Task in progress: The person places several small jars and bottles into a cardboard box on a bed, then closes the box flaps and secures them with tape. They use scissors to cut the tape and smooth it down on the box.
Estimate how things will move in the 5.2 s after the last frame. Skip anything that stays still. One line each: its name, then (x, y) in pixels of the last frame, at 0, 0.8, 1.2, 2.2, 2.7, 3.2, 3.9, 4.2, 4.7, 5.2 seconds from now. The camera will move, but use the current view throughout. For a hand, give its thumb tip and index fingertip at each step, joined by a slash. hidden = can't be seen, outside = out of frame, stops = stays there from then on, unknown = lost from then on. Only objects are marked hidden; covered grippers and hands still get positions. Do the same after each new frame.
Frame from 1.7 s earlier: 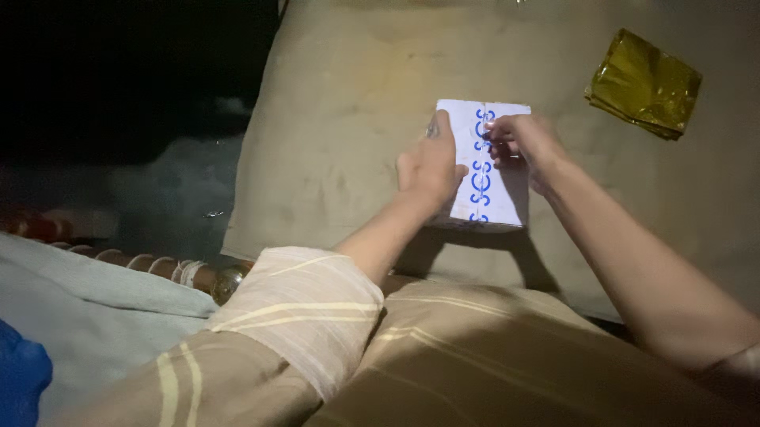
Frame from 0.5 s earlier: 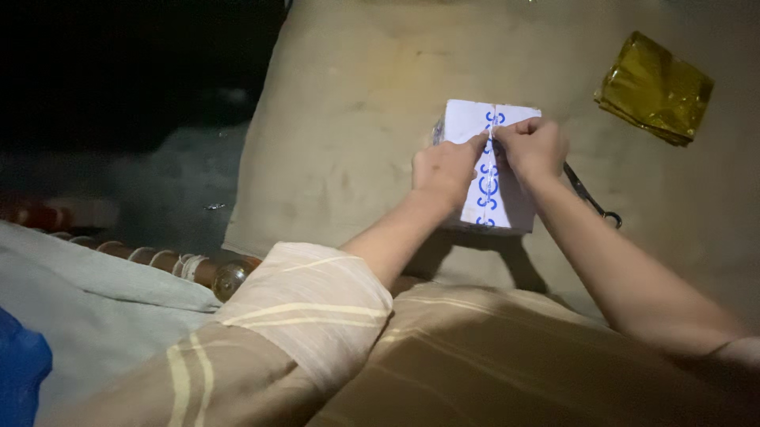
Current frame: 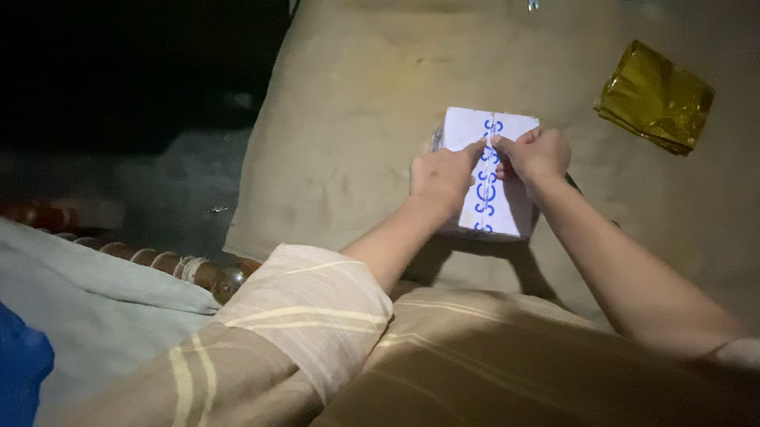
black metal scissors: (571, 181) (575, 207) (577, 214) (670, 233) (665, 225) (622, 224) (608, 219) (578, 207) (573, 201) (593, 245)
small orange tape roll: hidden (471, 152) (558, 164) (533, 195) (531, 193) (540, 215) (509, 203) (529, 203) (530, 193) (536, 208)
left hand: (469, 180)/(481, 143) (499, 85)/(479, 68) (495, 80)/(511, 84) (516, 78)/(527, 98) (521, 79)/(526, 96) (568, 102)/(551, 112) (508, 109)/(498, 107) (469, 113)/(481, 118) (454, 116)/(470, 120) (490, 112)/(483, 107)
right hand: (496, 139)/(512, 150) (582, 201)/(590, 200) (567, 235)/(590, 240) (642, 251)/(649, 246) (646, 244)/(649, 237) (624, 242)/(639, 233) (618, 236)/(624, 245) (560, 225)/(576, 237) (551, 230)/(565, 235) (548, 144)/(540, 154)

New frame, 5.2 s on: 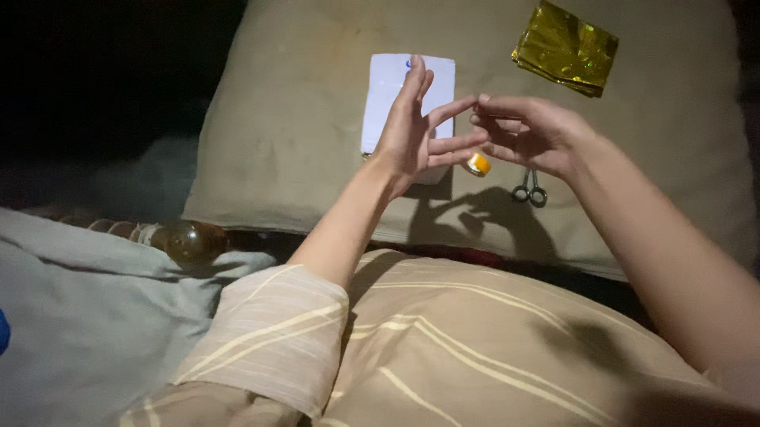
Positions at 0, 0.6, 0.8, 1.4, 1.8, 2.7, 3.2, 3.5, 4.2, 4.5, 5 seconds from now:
white cardboard box with blue lettering: (408, 116) (408, 116) (408, 116) (409, 134) (409, 134) (415, 132) (420, 127) (421, 130) (422, 137) stops
small orange tape roll: (477, 164) (424, 181) (410, 188) (401, 196) (395, 197) (383, 200) (381, 196) (384, 196) (437, 157) (444, 171) (445, 174)
left hand: (418, 64)/(422, 71) (412, 94)/(447, 131) (423, 111)/(435, 134) (432, 151)/(426, 167) (426, 155)/(412, 159) (423, 164)/(401, 159) (425, 164)/(398, 165) (419, 165)/(400, 164) (438, 72)/(451, 94) (428, 67)/(440, 84) (429, 89)/(416, 65)
right hand: (485, 102)/(480, 113) (454, 112)/(454, 119) (451, 134)/(450, 141) (443, 154)/(456, 162) (440, 160)/(448, 164) (429, 163)/(443, 172) (433, 164)/(457, 157) (439, 164)/(462, 170) (455, 156)/(450, 128) (450, 153)/(455, 135) (448, 134)/(448, 140)

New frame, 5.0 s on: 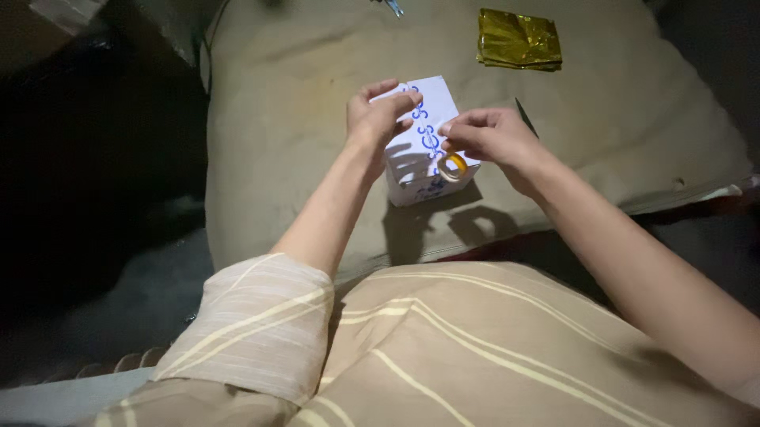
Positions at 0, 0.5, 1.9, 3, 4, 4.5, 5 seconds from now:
white cardboard box with blue lettering: (425, 140) (425, 140) (442, 136) (440, 127) (421, 134) stops
small orange tape roll: (451, 166) (440, 161) (370, 125) (387, 129) (407, 132) (418, 131) (426, 125)
left hand: (414, 99)/(394, 85) (417, 101)/(427, 122) (363, 104)/(356, 100) (366, 116)/(360, 114) (354, 132)/(356, 140) (356, 151)/(359, 157) (371, 159)/(378, 164)
right hand: (444, 129)/(444, 136) (439, 121)/(441, 128) (406, 171)/(468, 107) (458, 193)/(439, 132) (407, 135)/(413, 136) (407, 143)/(425, 125) (409, 133)/(428, 134)

